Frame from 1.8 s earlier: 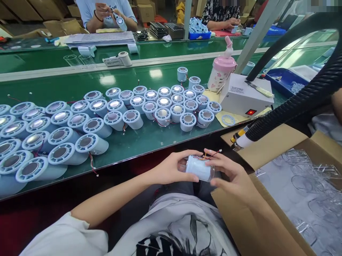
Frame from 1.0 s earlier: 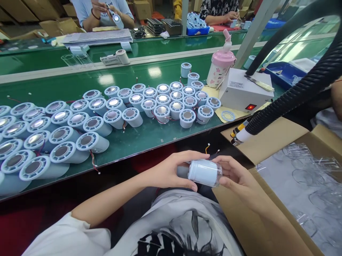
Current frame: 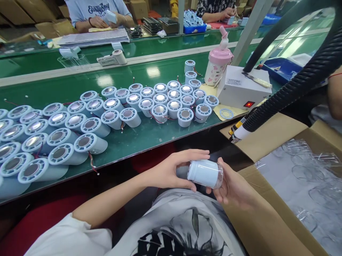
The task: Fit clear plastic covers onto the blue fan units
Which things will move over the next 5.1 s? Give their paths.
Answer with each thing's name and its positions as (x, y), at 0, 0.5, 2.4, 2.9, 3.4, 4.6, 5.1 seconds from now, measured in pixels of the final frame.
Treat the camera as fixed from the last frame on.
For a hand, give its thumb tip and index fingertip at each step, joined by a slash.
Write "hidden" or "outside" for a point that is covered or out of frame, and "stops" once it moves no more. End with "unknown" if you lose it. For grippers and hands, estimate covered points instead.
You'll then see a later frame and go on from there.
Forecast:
blue fan unit: (203, 173) (201, 168) (159, 48) stops
clear plastic cover: (211, 175) (207, 169) (160, 50) stops
blue fan unit: (160, 90) (160, 90) (152, 82) (132, 43) (172, 139) (192, 165) (196, 164)
clear plastic cover: hidden hidden hidden hidden (238, 164) (203, 167) (203, 166)
left hand: (197, 197)/(211, 159) (201, 184)/(206, 154) (162, 87)/(160, 88) (144, 46)/(148, 57) (173, 126)/(179, 142) (196, 185)/(203, 156) (196, 179)/(201, 150)
right hand: (214, 156)/(205, 179) (211, 186)/(212, 165) (281, 94)/(283, 85) unknown

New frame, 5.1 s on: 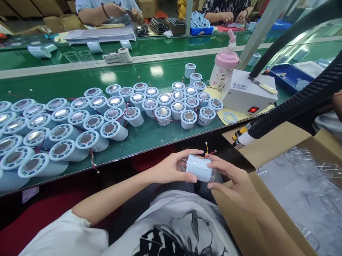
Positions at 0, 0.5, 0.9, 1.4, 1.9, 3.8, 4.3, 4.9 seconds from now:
blue fan unit: (199, 168) (202, 175) (203, 176) (204, 180) (203, 177) (161, 68) stops
clear plastic cover: (206, 170) (209, 176) (209, 178) (211, 182) (210, 179) (161, 72) stops
blue fan unit: (178, 87) (178, 87) (178, 87) (178, 87) (178, 87) (178, 87) (166, 83) (172, 46)
left hand: (198, 183)/(204, 153) (197, 194)/(209, 159) (197, 197)/(210, 161) (195, 200)/(211, 165) (199, 197)/(208, 164) (172, 86)/(170, 85) (174, 86)/(174, 87) (170, 29)/(179, 55)
right hand: (208, 183)/(206, 167) (213, 182)/(211, 165) (216, 171)/(211, 166) (219, 164)/(210, 178) (215, 166)/(206, 182) (304, 80)/(310, 69) unknown

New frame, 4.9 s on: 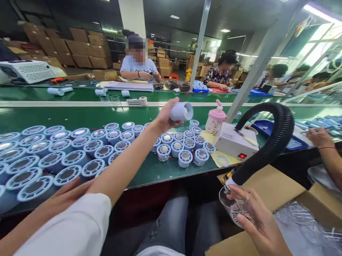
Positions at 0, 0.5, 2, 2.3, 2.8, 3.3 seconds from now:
blue fan unit: (181, 112) (187, 218) (195, 227) (195, 229) (196, 230) (197, 232)
clear plastic cover: (236, 206) (208, 210) (202, 230) (203, 233) (203, 235) (205, 236)
left hand: (181, 102)/(185, 113) (199, 214)/(198, 220) outside/(203, 208) outside/(205, 211) outside/(205, 214) outside/(206, 218)
right hand: (240, 215)/(232, 192) (211, 219)/(199, 207) (206, 247)/(206, 218) (209, 238)/(207, 218) (214, 220)/(207, 224) (213, 212)/(201, 240)

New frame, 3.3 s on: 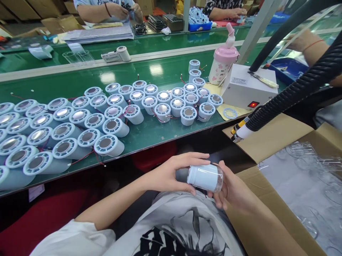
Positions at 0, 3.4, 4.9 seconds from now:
blue fan unit: (203, 177) (202, 62) (202, 62)
clear plastic cover: (211, 178) (201, 65) (201, 65)
blue fan unit: hidden (148, 163) (195, 166)
clear plastic cover: hidden (201, 176) (201, 167)
left hand: (198, 198)/(212, 165) (141, 167)/(151, 156) (195, 184)/(200, 151)
right hand: (217, 159)/(207, 180) (202, 185)/(190, 171) (206, 179)/(203, 164)

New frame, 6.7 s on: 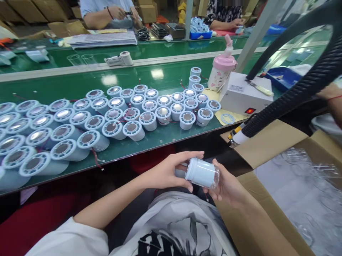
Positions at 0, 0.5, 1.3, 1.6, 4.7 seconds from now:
blue fan unit: (201, 173) (222, 151) (212, 171) (219, 188) (202, 73)
clear plastic cover: (207, 175) (226, 156) (217, 174) (225, 191) (202, 75)
left hand: (195, 193)/(205, 154) (223, 160)/(232, 143) (214, 185)/(220, 158) (227, 210)/(228, 172) (172, 155)/(178, 158)
right hand: (208, 159)/(200, 177) (228, 147)/(217, 153) (242, 174)/(222, 166) (230, 212)/(236, 189) (221, 194)/(211, 177)

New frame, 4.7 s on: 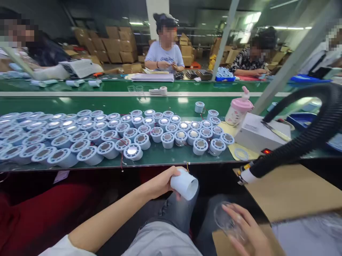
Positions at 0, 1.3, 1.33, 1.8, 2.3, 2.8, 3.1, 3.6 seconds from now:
blue fan unit: (184, 183) (219, 211) (218, 209) (218, 210) (219, 218) (220, 219) stops
clear plastic cover: (230, 222) (226, 214) (226, 214) (225, 216) (227, 223) (227, 224) (227, 224) (228, 227)
left hand: (183, 173)/(187, 178) (220, 233)/(227, 199) (220, 232)/(226, 199) (218, 234)/(226, 198) (212, 246)/(229, 203) (211, 246)/(230, 205) (212, 247)/(230, 205) (211, 247)/(232, 208)
right hand: (225, 235)/(217, 210) (233, 217)/(232, 222) (232, 220)/(230, 220) (228, 236)/(229, 214) (229, 240)/(231, 212) (236, 223)/(230, 213) (237, 214)/(228, 218) (235, 206)/(223, 237)

